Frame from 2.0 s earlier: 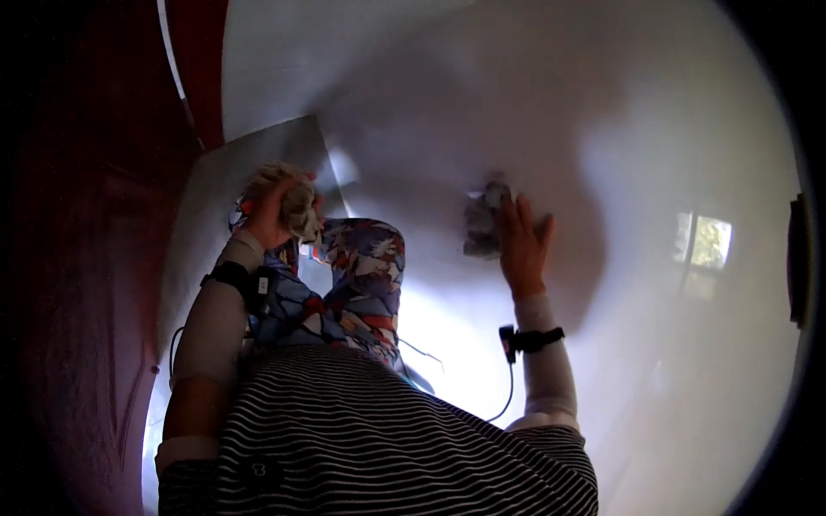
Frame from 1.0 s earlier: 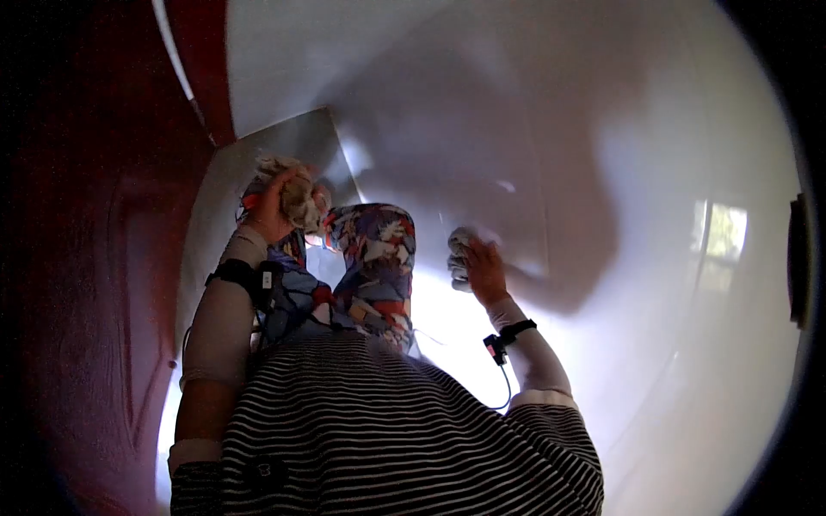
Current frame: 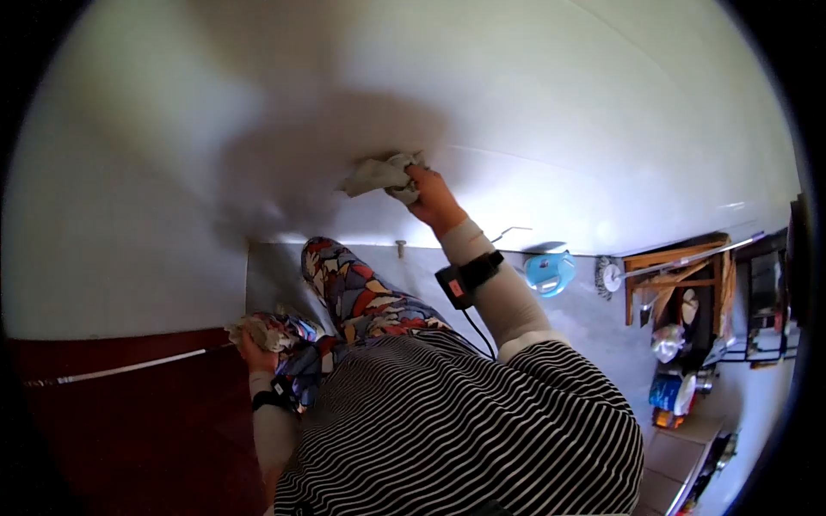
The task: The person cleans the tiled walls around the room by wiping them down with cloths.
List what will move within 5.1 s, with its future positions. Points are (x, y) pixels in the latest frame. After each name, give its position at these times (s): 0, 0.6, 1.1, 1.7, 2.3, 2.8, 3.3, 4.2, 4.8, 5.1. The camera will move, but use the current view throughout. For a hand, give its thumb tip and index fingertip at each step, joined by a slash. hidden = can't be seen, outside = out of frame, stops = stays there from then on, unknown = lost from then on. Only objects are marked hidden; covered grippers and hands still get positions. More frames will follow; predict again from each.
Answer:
gray-green cloth: (387, 175) (601, 201) (407, 198) (532, 218) (402, 218) (483, 219) (465, 217) (443, 220) stops
crumpled beige rag: (259, 334) (259, 336) (267, 334) (271, 343) (269, 339) (271, 347) (272, 343) (278, 344) stops
left hand: (243, 324)/(252, 317) (241, 327)/(252, 318) (253, 322)/(262, 318) (260, 328)/(271, 328) (258, 327)/(268, 327) (270, 339)/(270, 333) (264, 333)/(270, 331) (266, 332)/(274, 330) stops
right hand: (404, 165)/(394, 162) (611, 195)/(609, 190) (402, 204)/(405, 202) (537, 225)/(541, 217) (404, 226)/(400, 220) (467, 223)/(466, 221) (460, 218)/(462, 218) (445, 222)/(448, 218) (443, 224)/(453, 215) (444, 226)/(454, 216)

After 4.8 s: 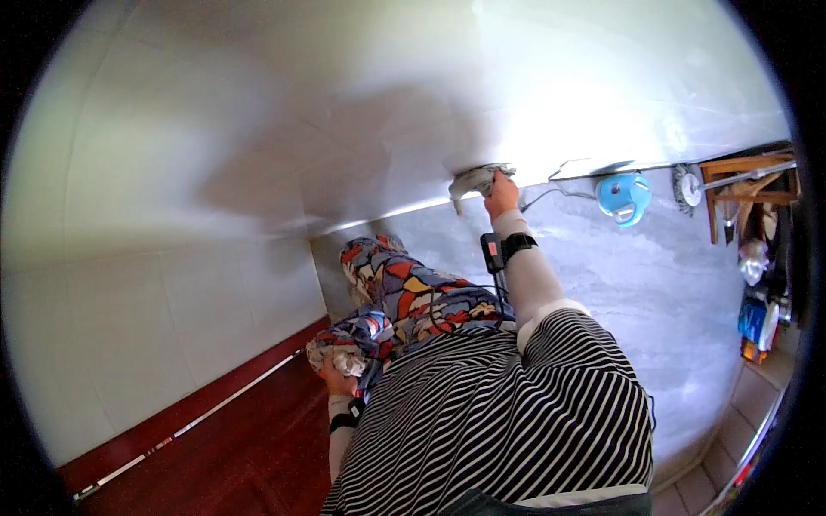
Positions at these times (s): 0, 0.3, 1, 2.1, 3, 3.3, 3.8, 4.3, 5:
gray-green cloth: (479, 181) (480, 180) (472, 181) (359, 159) (393, 153) (363, 164) (442, 151) (372, 163) (450, 147)
right hand: (483, 181)/(491, 167) (486, 182)/(494, 166) (476, 177)/(482, 166) (351, 185)/(353, 165) (383, 169)/(389, 153) (359, 183)/(361, 169) (433, 155)/(450, 147) (367, 179)/(371, 165) (447, 156)/(460, 147)

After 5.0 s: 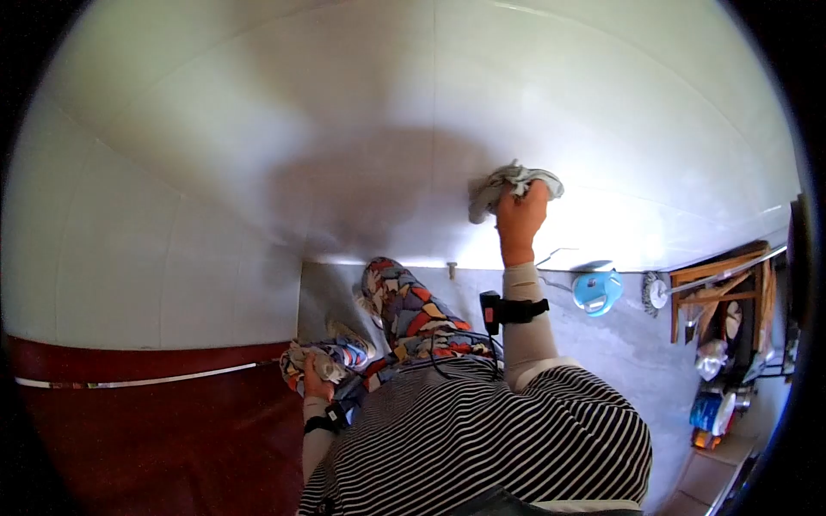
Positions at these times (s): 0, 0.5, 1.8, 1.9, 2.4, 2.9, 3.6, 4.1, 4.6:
gray-green cloth: (515, 184) (456, 97) (427, 34) (438, 20) (697, 144) (530, 247) outside hidden hidden
left hand: (311, 354)/(318, 350) (313, 360)/(316, 352) (314, 355)/(315, 346) (311, 353)/(319, 346) (308, 351)/(315, 347) (322, 354)/(322, 348) (299, 364)/(307, 355) (298, 345)/(307, 336) (295, 346)/(304, 336)
right hand: (511, 191)/(522, 186) (451, 111)/(459, 88) (452, 58)/(432, 25) (467, 46)/(440, 7) (713, 140)/(727, 134) (542, 224)/(526, 226) unknown

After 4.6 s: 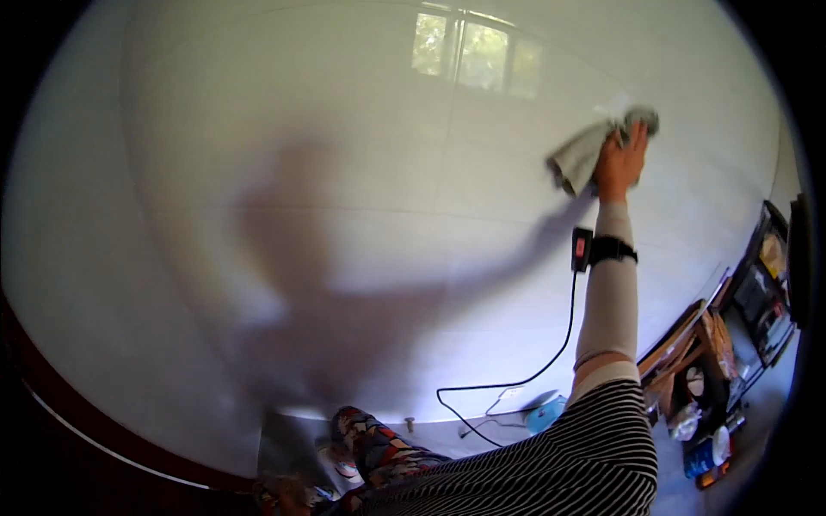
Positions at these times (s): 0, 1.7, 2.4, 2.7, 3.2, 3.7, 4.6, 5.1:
gray-green cloth: (601, 148) (665, 158) (631, 203) (507, 125) (410, 196) (577, 208) (566, 203) (334, 218)
left hand: (273, 472)/(280, 466) (302, 484)/(284, 468) (297, 485)/(277, 473) (302, 482)/(279, 468) (301, 495)/(274, 478) (298, 481)/(275, 463) (290, 486)/(288, 476) (274, 482)/(282, 479)
right hand: (615, 129)/(636, 120) (670, 139)/(682, 138) (637, 186)/(641, 192) (490, 104)/(515, 69) (396, 199)/(376, 152) (583, 189)/(602, 169) (565, 181)/(595, 171) (313, 231)/(293, 189)

